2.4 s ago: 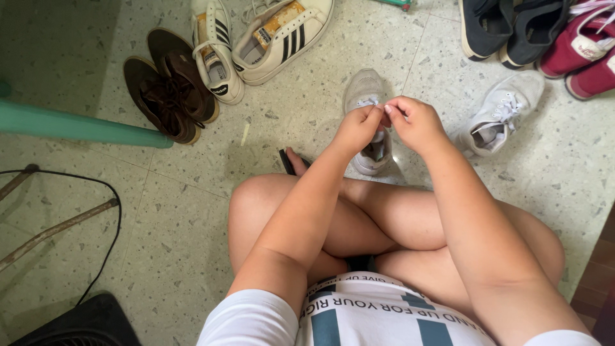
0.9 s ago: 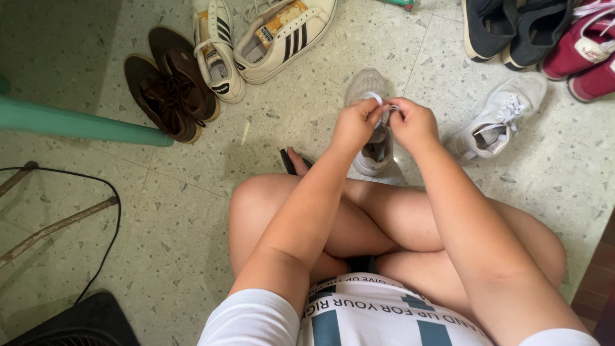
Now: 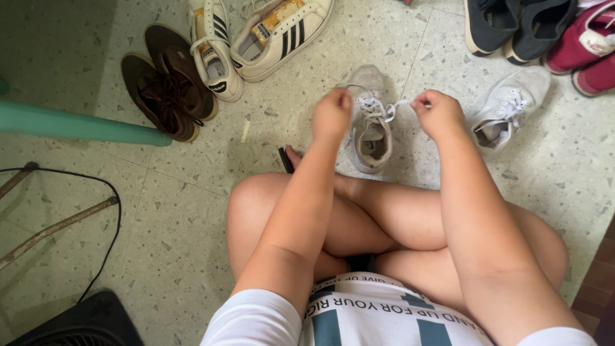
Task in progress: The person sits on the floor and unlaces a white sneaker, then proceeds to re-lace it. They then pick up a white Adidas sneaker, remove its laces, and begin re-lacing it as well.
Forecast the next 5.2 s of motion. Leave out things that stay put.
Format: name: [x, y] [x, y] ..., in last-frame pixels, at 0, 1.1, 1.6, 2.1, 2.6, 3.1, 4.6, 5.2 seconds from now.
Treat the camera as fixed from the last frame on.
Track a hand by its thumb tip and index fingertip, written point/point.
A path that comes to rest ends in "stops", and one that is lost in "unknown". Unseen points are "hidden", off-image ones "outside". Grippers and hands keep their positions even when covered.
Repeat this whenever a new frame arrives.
left hand: [348, 96]/[347, 94] [349, 112]/[343, 120] [350, 129]/[345, 109] [369, 133]/[356, 127] [365, 114]/[360, 119] [374, 94]/[376, 107] [378, 112]/[379, 118] [376, 110]/[375, 115]
right hand: [412, 105]/[417, 105] [423, 101]/[427, 103] [398, 116]/[403, 102] [388, 121]/[389, 121] [387, 122]/[393, 131] [383, 102]/[376, 116] [382, 114]/[381, 109] [382, 115]/[379, 110]

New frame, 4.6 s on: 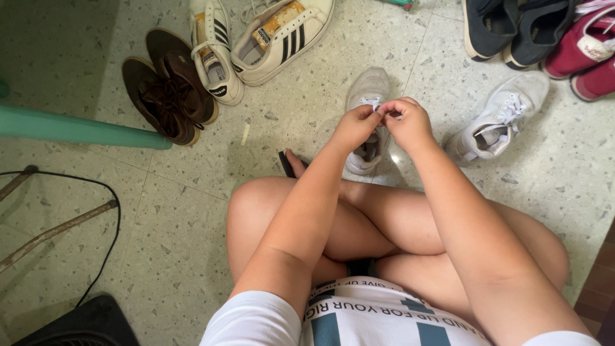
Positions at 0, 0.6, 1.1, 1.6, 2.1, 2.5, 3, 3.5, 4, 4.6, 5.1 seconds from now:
left hand: [379, 114]/[379, 120] [377, 111]/[376, 117] [370, 109]/[367, 112] [384, 120]/[378, 118] [376, 111]/[369, 113] [368, 110]/[361, 112] [367, 109]/[361, 111] [379, 117]/[373, 116] [369, 111]/[362, 112] [375, 115]/[370, 115] [382, 122]/[376, 118]
right hand: [383, 115]/[382, 111] [383, 117]/[380, 111] [376, 127]/[374, 121] [385, 120]/[386, 104] [385, 115]/[382, 105] [380, 115]/[381, 109] [373, 127]/[373, 122] [377, 124]/[381, 105] [377, 117]/[378, 111] [378, 125]/[381, 110] [380, 126]/[381, 119]

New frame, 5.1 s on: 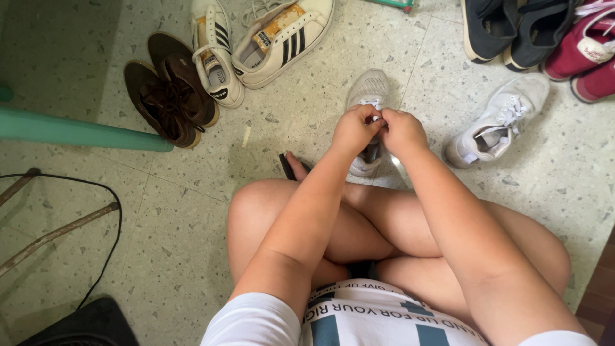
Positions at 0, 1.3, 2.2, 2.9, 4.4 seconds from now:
left hand: [383, 123]/[378, 119] [375, 123]/[369, 117] [375, 119]/[368, 114] [358, 125]/[351, 121] [369, 122]/[359, 125]
right hand: [381, 126]/[382, 120] [382, 122]/[382, 122] [379, 122]/[381, 123] [408, 127]/[409, 127] [387, 123]/[392, 121]

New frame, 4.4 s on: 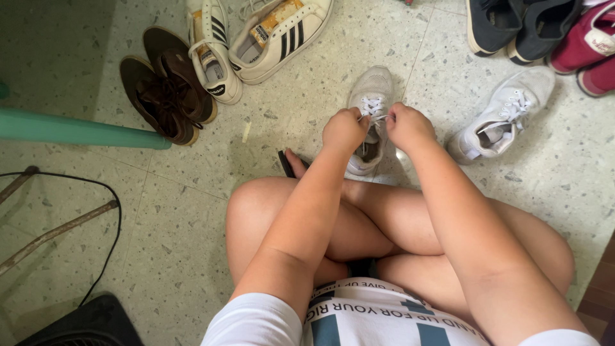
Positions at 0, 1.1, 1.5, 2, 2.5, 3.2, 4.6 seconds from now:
white knit sneaker: [370, 120] [369, 118] [372, 119] [374, 113] [374, 109] [367, 104] [473, 106]
white knit sneaker: [505, 114] [505, 114] [505, 114] [515, 109] [450, 102] [418, 102] [522, 115]
left hand: [369, 117]/[359, 121] [352, 114]/[341, 109] [360, 142]/[353, 127] [357, 127]/[358, 121] [359, 121]/[358, 116] [355, 139]/[349, 132] [395, 133]/[391, 117]
right hand: [388, 119]/[392, 116] [405, 114]/[416, 98] [392, 127]/[407, 116] [470, 118]/[517, 107] [418, 116]/[434, 96] [376, 133]/[396, 135] [484, 134]/[510, 143]

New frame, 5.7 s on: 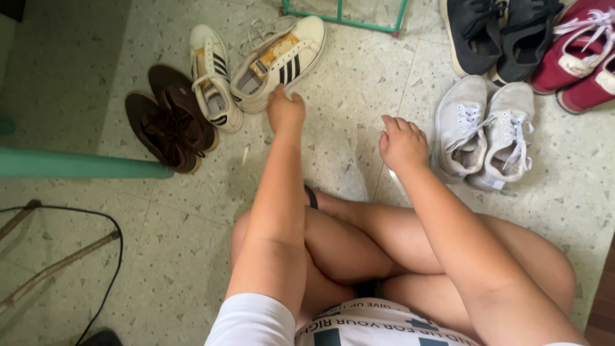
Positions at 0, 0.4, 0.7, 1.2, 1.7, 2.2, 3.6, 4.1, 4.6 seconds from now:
white Adidas sneaker with black stripes: [279, 64] [283, 62] [288, 67] [356, 116] [374, 122] stops
white shoelace: [263, 34] [263, 34] [263, 34] [263, 34] [263, 34] [263, 34] hidden [325, 141] [418, 137]
off-white shoelace: hidden hidden hidden [246, 72] [246, 72] [246, 72] hidden [276, 116] hidden
left hand: [294, 94]/[281, 84] [279, 96]/[266, 83] [281, 99]/[277, 89] [377, 144]/[373, 138] [342, 102]/[340, 100] [278, 100]/[268, 87] unknown
right hand: [383, 134]/[385, 117] [386, 129]/[387, 115] [384, 128]/[383, 116] [388, 126]/[388, 113] [391, 129]/[393, 116] [338, 126]/[335, 111] [341, 125]/[340, 107] [384, 119]/[391, 105] [469, 121]/[458, 122]

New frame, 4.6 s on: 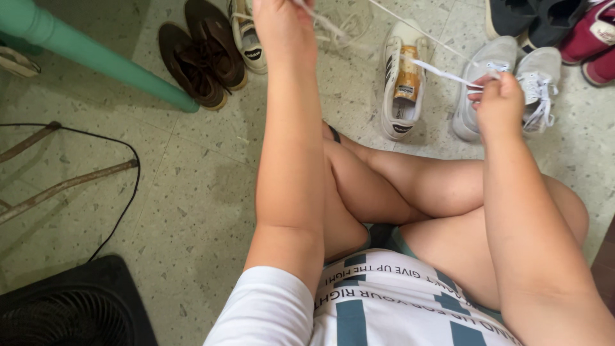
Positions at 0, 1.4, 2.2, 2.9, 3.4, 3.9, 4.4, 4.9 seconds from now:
white shoelace: [447, 73] [397, 79] [422, 100] [399, 85] [377, 84] [381, 84] [387, 91] [414, 78]
off-white shoelace: hidden [329, 72] [327, 66] [327, 66] [330, 75] outside stops
right hand: [488, 75]/[478, 77] [419, 83]/[414, 85] [407, 103]/[413, 81] [400, 93]/[396, 90] [378, 106]/[375, 105] [382, 107]/[379, 107] [385, 104]/[384, 105] [412, 79]/[412, 72]

